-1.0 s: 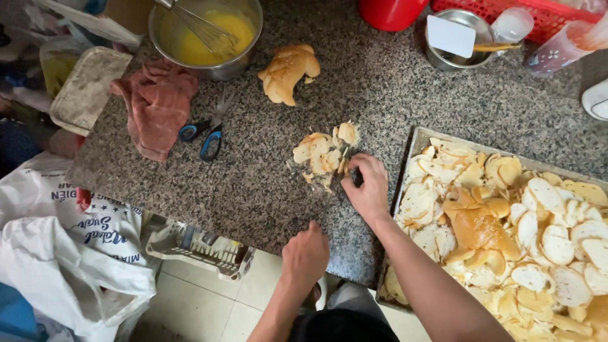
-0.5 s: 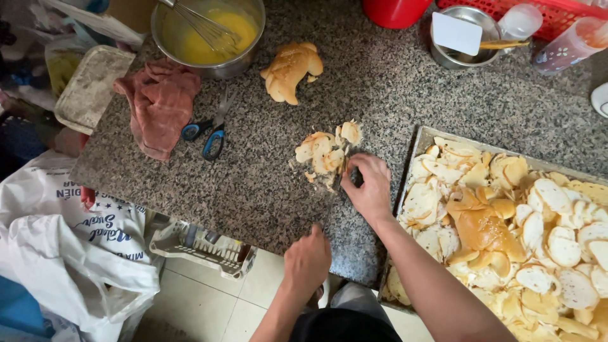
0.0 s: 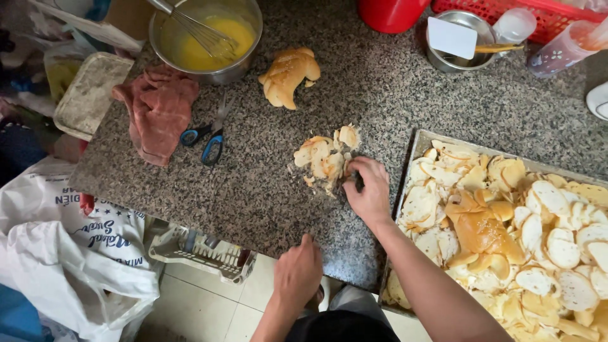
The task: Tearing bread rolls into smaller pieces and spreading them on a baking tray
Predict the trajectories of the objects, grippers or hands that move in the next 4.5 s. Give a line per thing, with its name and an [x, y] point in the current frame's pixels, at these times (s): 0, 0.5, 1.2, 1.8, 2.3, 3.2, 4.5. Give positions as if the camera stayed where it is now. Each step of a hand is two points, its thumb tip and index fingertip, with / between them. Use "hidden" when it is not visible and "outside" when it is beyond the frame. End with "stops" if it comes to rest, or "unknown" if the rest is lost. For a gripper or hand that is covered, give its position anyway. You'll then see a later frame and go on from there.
long bread knife: [321, 217] [328, 210] [324, 208] [261, 206] [252, 172] [303, 186] [514, 229]
small pile of bread slices: [326, 158] [326, 158] [326, 158] [326, 158] [326, 155] [327, 159] [544, 235]
left hand: [316, 244]/[313, 253] [323, 240]/[316, 237] [318, 236]/[315, 242] [263, 232]/[256, 243] [242, 204]/[234, 205] [287, 209]/[286, 209] [473, 243]/[477, 227]
right hand: [349, 178]/[347, 169] [346, 179]/[350, 166] [354, 174]/[356, 167] [324, 173]/[345, 119] [334, 184]/[352, 126] [328, 182]/[338, 136] [587, 256]/[596, 231]

